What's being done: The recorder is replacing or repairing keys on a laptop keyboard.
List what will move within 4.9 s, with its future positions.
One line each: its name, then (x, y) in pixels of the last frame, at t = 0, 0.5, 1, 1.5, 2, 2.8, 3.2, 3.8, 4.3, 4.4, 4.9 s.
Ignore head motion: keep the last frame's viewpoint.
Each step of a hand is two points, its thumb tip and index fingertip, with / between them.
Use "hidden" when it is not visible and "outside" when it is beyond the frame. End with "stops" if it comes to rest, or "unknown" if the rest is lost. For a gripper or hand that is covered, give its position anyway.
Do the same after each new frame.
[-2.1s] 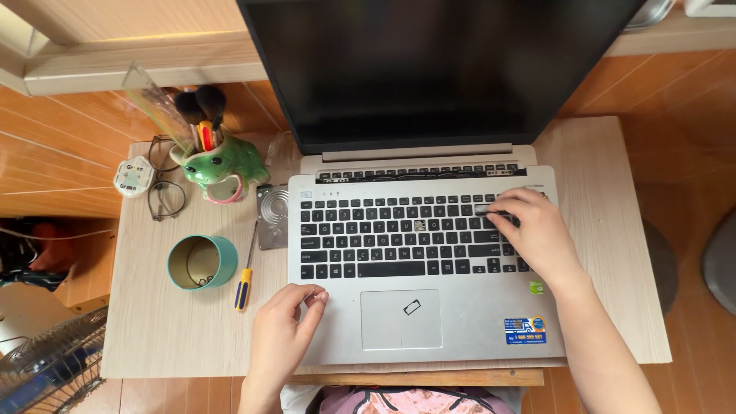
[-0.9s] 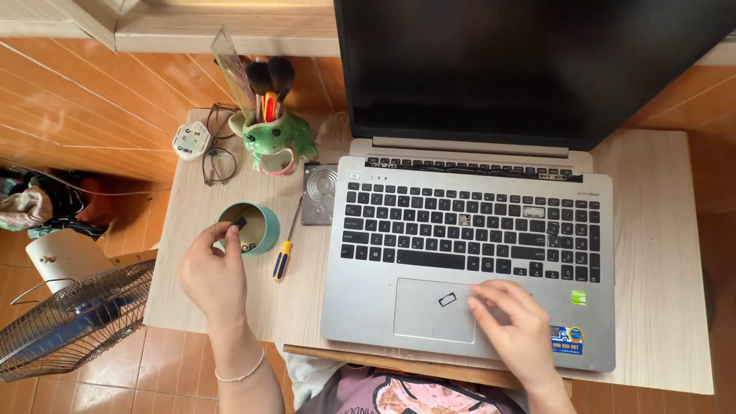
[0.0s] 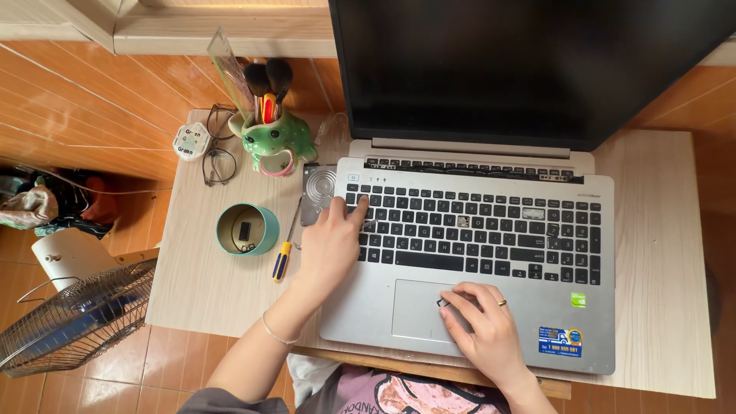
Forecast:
curved metal tweezers: hidden hidden hidden hidden (396, 265) (381, 312) (383, 312) stops
rectangular black key retainer frame: (443, 302) (442, 304) (444, 301) (445, 298) (445, 302) (455, 317) (510, 305) stops
left hand: (344, 229)/(363, 197) (341, 224)/(357, 197) (395, 234)/(414, 197) (393, 232)/(415, 200) (400, 266)/(405, 231) (394, 306)/(403, 286) stops
right hand: (443, 311)/(445, 295) (444, 314)/(444, 296) (445, 313)/(445, 295) (446, 312)/(445, 292) (445, 314)/(446, 298) (458, 322)/(463, 317) (533, 287)/(538, 270) (524, 298)/(529, 275) (500, 307)/(530, 271) (504, 305)/(548, 264) (551, 240)/(555, 223)

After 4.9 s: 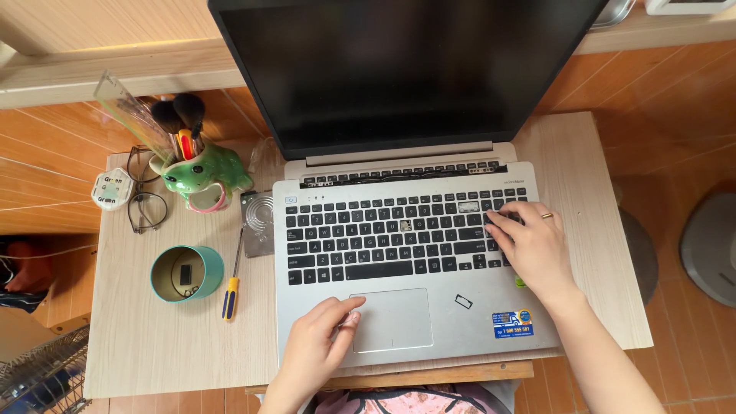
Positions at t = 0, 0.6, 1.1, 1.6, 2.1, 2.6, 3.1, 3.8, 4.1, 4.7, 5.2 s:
curved metal tweezers: (343, 327) (343, 328) (340, 328) hidden hidden hidden hidden hidden hidden hidden (364, 339)
square black keycap marked 7: (488, 217) (425, 293) (424, 298) (424, 298) (424, 298) (424, 298) (424, 298) (424, 298) (428, 292) (466, 279) (459, 281)
square black keycap: (489, 230) (489, 230) (489, 230) (486, 230) (490, 230) (488, 230) (467, 271) (351, 300) (351, 308) (361, 309) (403, 345)
left hand: (355, 319)/(362, 302) (356, 320)/(363, 301) (354, 319)/(361, 303) (354, 320)/(360, 303) (353, 321)/(359, 305) (355, 324)/(361, 307) (357, 321)/(362, 304) (355, 311)/(352, 309) (350, 315)/(347, 315) (357, 315)/(353, 312) (392, 343)/(395, 349)
right hand: (489, 230)/(489, 214) (432, 297)/(433, 291) (488, 243)/(488, 226) (491, 237)/(491, 226) (502, 236)/(502, 228) (495, 232)/(494, 222) (476, 268)/(471, 257) (441, 309)/(448, 292) (427, 304)/(429, 287) (462, 297)/(460, 285) (412, 352)/(397, 318)

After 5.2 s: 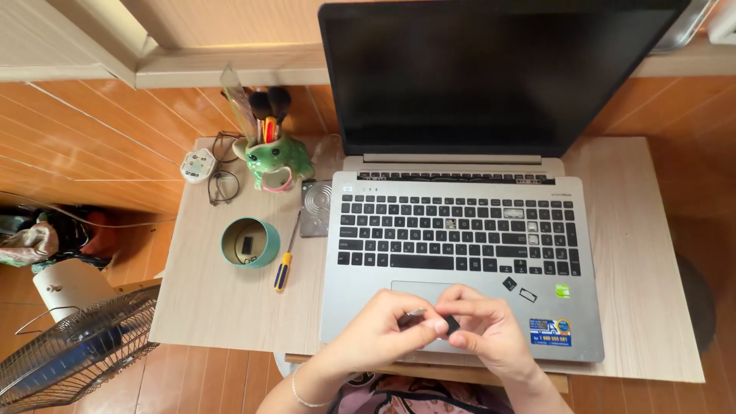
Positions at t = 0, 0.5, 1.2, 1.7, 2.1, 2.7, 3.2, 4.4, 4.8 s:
round teal tin: (250, 243) (250, 243) (241, 241) (383, 261) (401, 259) (392, 231) (392, 231) (380, 226) (407, 236)
curved metal tweezers: (409, 317) (278, 275) (249, 264) (380, 325) (387, 309) (407, 336) (409, 321) hidden (341, 223)
wide black keycap: (247, 245) (247, 245) (236, 246) (318, 255) (408, 266) (401, 241) (401, 241) (392, 237) (403, 254)
square black keycap: (450, 325) (458, 320) (482, 295) (485, 296) (484, 303) (461, 324) (456, 328) (436, 237) (453, 249)
left hand: (437, 324)/(438, 332) (299, 265)/(301, 257) (255, 260)/(250, 255) (361, 305)/(373, 287) (377, 296)/(392, 284) (433, 331)/(435, 325) (449, 330)/(449, 331) (357, 248)/(362, 235) (356, 212)/(358, 188)
right hand: (454, 340)/(440, 306) (459, 337)/(452, 310) (483, 306)/(476, 288) (489, 304)/(478, 287) (484, 314)/(480, 294) (456, 342)/(458, 316) (457, 349)/(456, 316) (441, 242)/(435, 229) (455, 257)/(450, 241)

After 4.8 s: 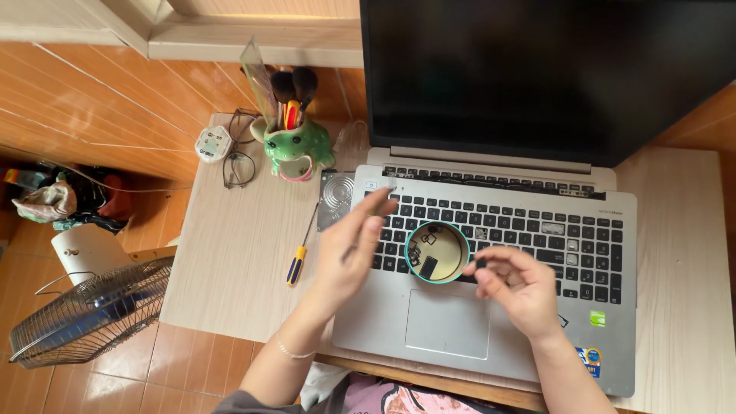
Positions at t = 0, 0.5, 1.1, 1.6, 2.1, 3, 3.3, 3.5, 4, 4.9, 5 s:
curved metal tweezers: (366, 230) (358, 250) (415, 231) (436, 225) (449, 231) (432, 259) (439, 266) (440, 263) (446, 262) (302, 236) (298, 228)
square black keycap: (481, 263) (486, 250) (480, 258) (477, 260) (478, 258) (473, 269) (474, 279) (476, 278) (479, 282) (500, 268) (502, 268)
left hand: (383, 220)/(386, 194) (372, 254)/(375, 225) (420, 260)/(411, 250) (432, 255)/(424, 244) (437, 253)/(434, 241) (437, 276)/(436, 265) (448, 278)/(447, 267) (447, 275)/(442, 266) (454, 276)/(449, 268) (315, 242)/(312, 229) (302, 253)/(301, 242)
right hand: (481, 272)/(478, 255) (486, 259)/(486, 243) (479, 266)/(481, 247) (478, 269)/(478, 248) (478, 269)/(478, 248) (473, 281)/(474, 257) (476, 292)/(472, 267) (480, 293)/(474, 268) (485, 294)/(474, 276) (516, 278)/(491, 266) (517, 279)/(493, 266)

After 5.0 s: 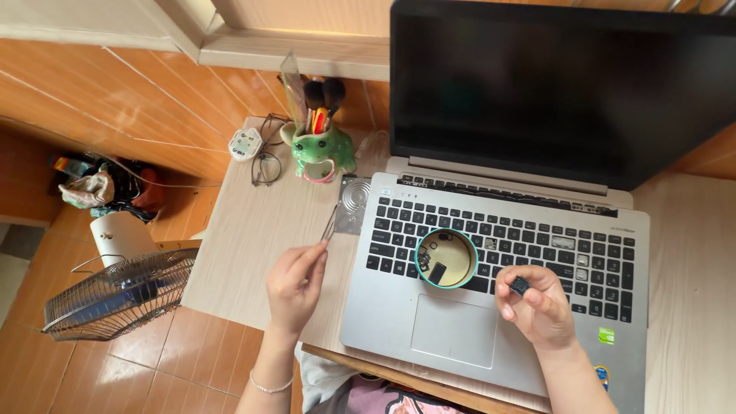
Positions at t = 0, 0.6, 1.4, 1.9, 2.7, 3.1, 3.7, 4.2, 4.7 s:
curved metal tweezers: (328, 230) (329, 258) (328, 286) stops
square black keycap: (519, 285) (523, 286) (520, 269) (544, 312) (560, 292) (556, 285) (552, 295) (569, 314) (556, 305)
left hand: (324, 254)/(324, 243) (320, 308)/(332, 268) (423, 364)/(425, 341) (497, 358)/(505, 332) (574, 313)/(586, 272) (565, 298)/(576, 263) (549, 299)/(554, 290) (557, 309)/(574, 301) (549, 293)/(562, 286)
right hand: (534, 297)/(510, 283) (537, 297)/(515, 283) (534, 280)/(511, 267) (568, 322)/(531, 308) (574, 298)/(523, 277) (574, 289)/(533, 279) (570, 313)/(571, 275) (552, 319)/(563, 288) (560, 292)/(569, 284)

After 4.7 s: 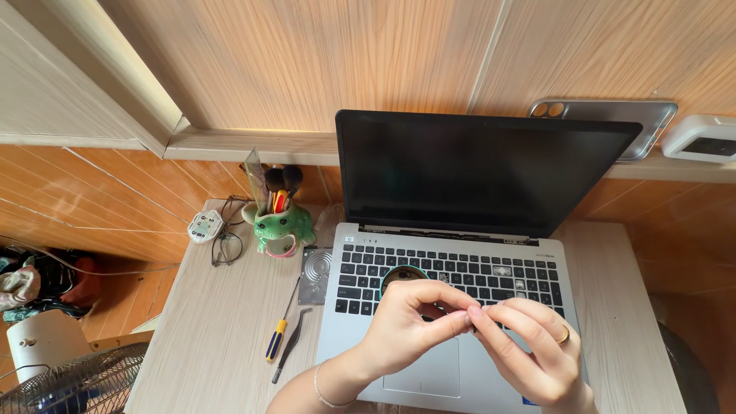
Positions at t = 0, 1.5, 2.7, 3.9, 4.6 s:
square black keycap: (474, 325) (489, 309) (491, 326) (479, 334) (475, 330)
left hand: (467, 316)/(476, 310) (475, 329)/(485, 316) (455, 321)/(451, 307) (461, 325)/(454, 314) (462, 334)/(455, 322)
right hand: (477, 315)/(477, 307) (505, 319)/(478, 300) (501, 340)/(488, 311) (480, 352)/(479, 319) (477, 349)/(476, 317)

